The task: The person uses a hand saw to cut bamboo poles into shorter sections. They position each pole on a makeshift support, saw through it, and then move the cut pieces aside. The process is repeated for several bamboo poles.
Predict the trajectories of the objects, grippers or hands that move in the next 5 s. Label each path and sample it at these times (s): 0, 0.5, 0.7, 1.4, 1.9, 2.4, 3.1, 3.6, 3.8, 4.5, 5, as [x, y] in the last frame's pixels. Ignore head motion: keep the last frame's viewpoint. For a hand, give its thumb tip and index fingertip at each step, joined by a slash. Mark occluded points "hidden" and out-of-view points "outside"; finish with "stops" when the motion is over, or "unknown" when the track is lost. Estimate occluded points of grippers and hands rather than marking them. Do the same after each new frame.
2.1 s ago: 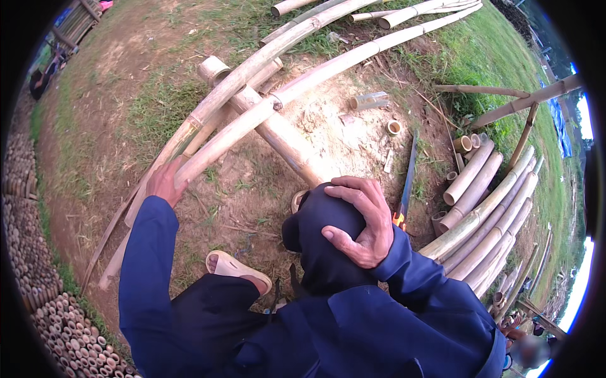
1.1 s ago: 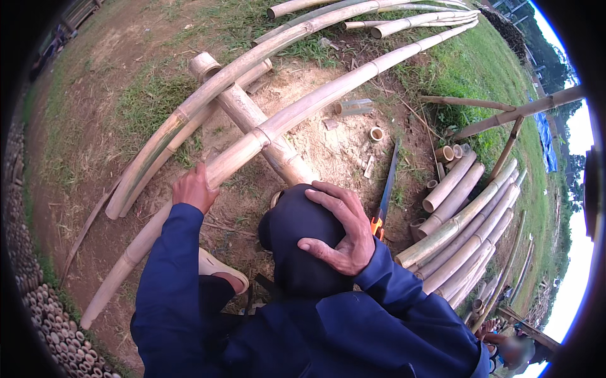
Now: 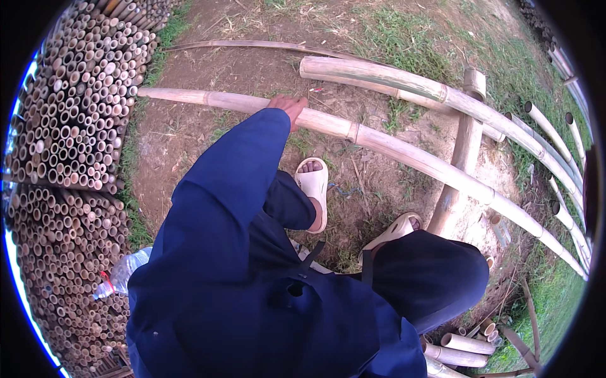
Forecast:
long pale bamboo pole: [417, 159] [455, 174] [480, 187] [481, 189] [480, 191] [470, 185] [486, 195] [471, 181] [423, 160] [411, 147] [423, 152]
hand saw with orange handle: [487, 295] [487, 295] [487, 295] [487, 295] [487, 295] hidden hidden [490, 348] [512, 371] [462, 268] [487, 242]
left hand: [293, 129]/[300, 105] [369, 148]/[378, 116] [420, 166]/[431, 143] [438, 169]/[435, 154] [433, 181]/[444, 158] [437, 204]/[453, 183] [441, 184]/[458, 162] [409, 162]/[419, 143] [352, 145]/[363, 124] [347, 140]/[363, 112] [356, 210]/[378, 193]
right hand: [411, 298]/[413, 298] [408, 300]/[409, 301] [403, 304]/[403, 305] [398, 309]/[398, 311] [401, 312]/[401, 314] [407, 318]/[407, 319] [413, 324]/[412, 323] [448, 362]/[448, 360] outside/[472, 373] [429, 332]/[436, 323] [445, 372]/[465, 349]

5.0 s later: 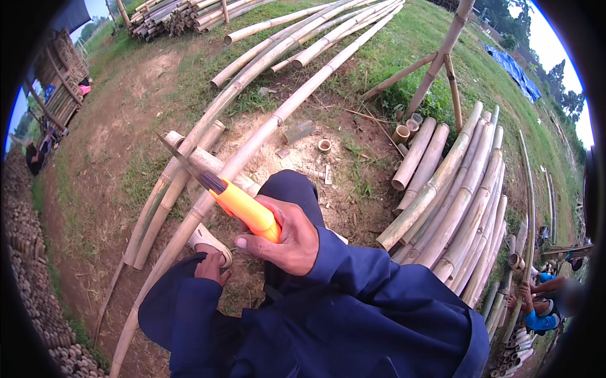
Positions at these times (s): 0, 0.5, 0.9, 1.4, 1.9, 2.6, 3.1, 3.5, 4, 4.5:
long pale bamboo pole: [208, 199] [208, 199] [208, 199] [208, 199] [208, 199] [208, 199] [208, 199] [208, 209] [214, 210] [212, 214]
hand saw with orange handle: [216, 185] [353, 147] [391, 181] [395, 184] [382, 170] [259, 188] [239, 205] [226, 235] [209, 240] [221, 253]
left hand: [228, 273]/[219, 252] [265, 298]/[260, 287] [260, 283]/[253, 269] [302, 247]/[292, 216] [296, 254]/[288, 254] [214, 260]/[204, 253] [163, 282]/[155, 278] [199, 235]/[180, 221] [203, 249]/[195, 243] [199, 251]/[191, 243]
right hand: [237, 242]/[236, 220] [362, 181]/[365, 172] [397, 193]/[398, 192] [405, 199]/[404, 194] [401, 187]/[399, 178] [299, 209]/[296, 196] [263, 227]/[271, 218] [253, 266]/[259, 257] [252, 278]/[257, 266] [239, 282]/[239, 271]

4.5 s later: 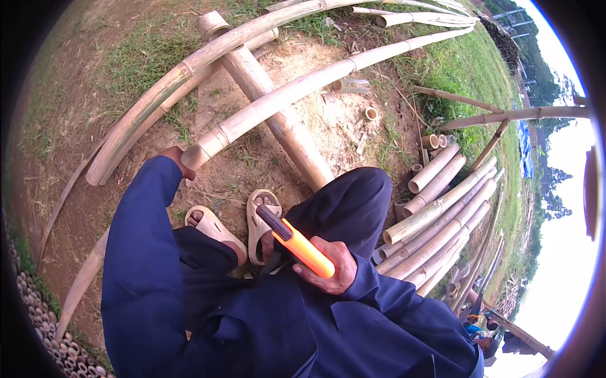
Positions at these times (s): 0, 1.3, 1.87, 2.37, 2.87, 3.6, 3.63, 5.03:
long pale bamboo pole: [223, 135] [233, 133] [231, 135] [232, 134] [233, 135] stops
hand saw with orange handle: [276, 225] [270, 222] [272, 226] [257, 216] [276, 235] [272, 230] [264, 221] [265, 214]
left hand: [192, 181]/[181, 164] [201, 176]/[188, 160] [202, 175]/[188, 161] [201, 176]/[187, 163] [202, 177]/[188, 161] [205, 184]/[192, 169] stops
right hand: [295, 269]/[298, 254] [294, 272]/[295, 258] [297, 275]/[297, 260] [281, 267]/[281, 255] [296, 278]/[293, 268] [301, 281]/[298, 270] [293, 273]/[292, 264] [296, 267]/[294, 259]

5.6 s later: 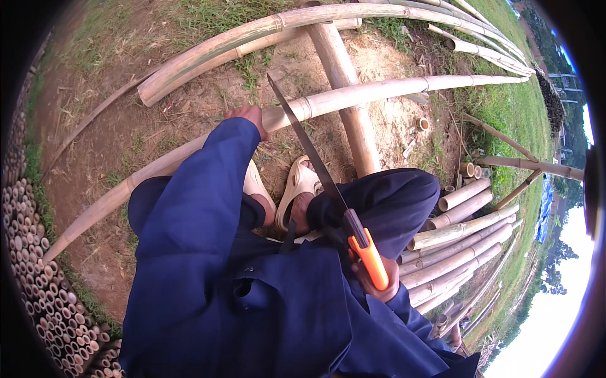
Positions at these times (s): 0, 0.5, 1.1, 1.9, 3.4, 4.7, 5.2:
hand saw with orange handle: [339, 202] [320, 171] [339, 210] [341, 209] [316, 161] [315, 152] [323, 175]
right hand: [350, 252]/[350, 247] [337, 233]/[336, 226] [348, 255]/[345, 243] [351, 261]/[354, 247] [329, 221]/[330, 212] [330, 206]/[332, 207] [336, 231]/[338, 225]

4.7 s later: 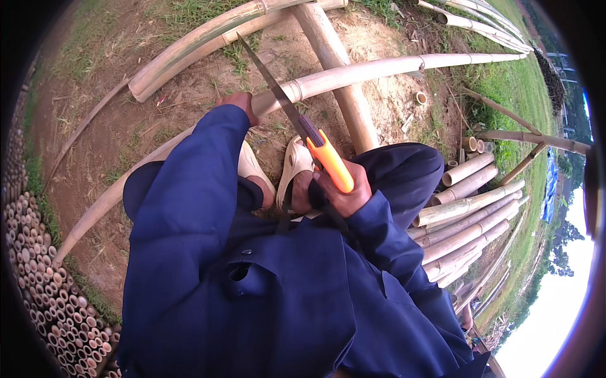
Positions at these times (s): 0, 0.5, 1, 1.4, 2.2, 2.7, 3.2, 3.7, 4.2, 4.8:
hand saw with orange handle: [303, 127] [314, 150] [334, 179] [322, 158] [303, 128] [312, 147] [334, 181] [342, 189] [342, 189] [299, 120]
right hand: [323, 182]/[325, 183] [331, 207]/[334, 201] [348, 228]/[348, 218] [335, 207]/[336, 201] [320, 186]/[324, 184] [327, 196]/[330, 192] [347, 225]/[348, 221] [354, 238]/[353, 225] [353, 230]/[352, 215] [306, 160]/[311, 152]

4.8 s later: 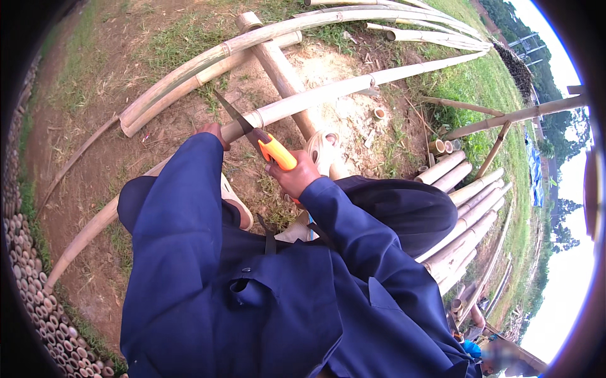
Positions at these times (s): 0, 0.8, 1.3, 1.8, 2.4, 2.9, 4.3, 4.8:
hand saw with orange handle: [258, 136] [299, 194] [305, 191] [287, 177] [256, 134] [263, 147] [270, 161] [284, 178]
right hand: [267, 170]/[272, 165] [316, 233]/[315, 222] [318, 228]/[317, 217] [299, 211]/[299, 205] [271, 175]/[281, 180] [280, 187]/[287, 191] [285, 194]/[289, 192] [295, 209]/[299, 206]

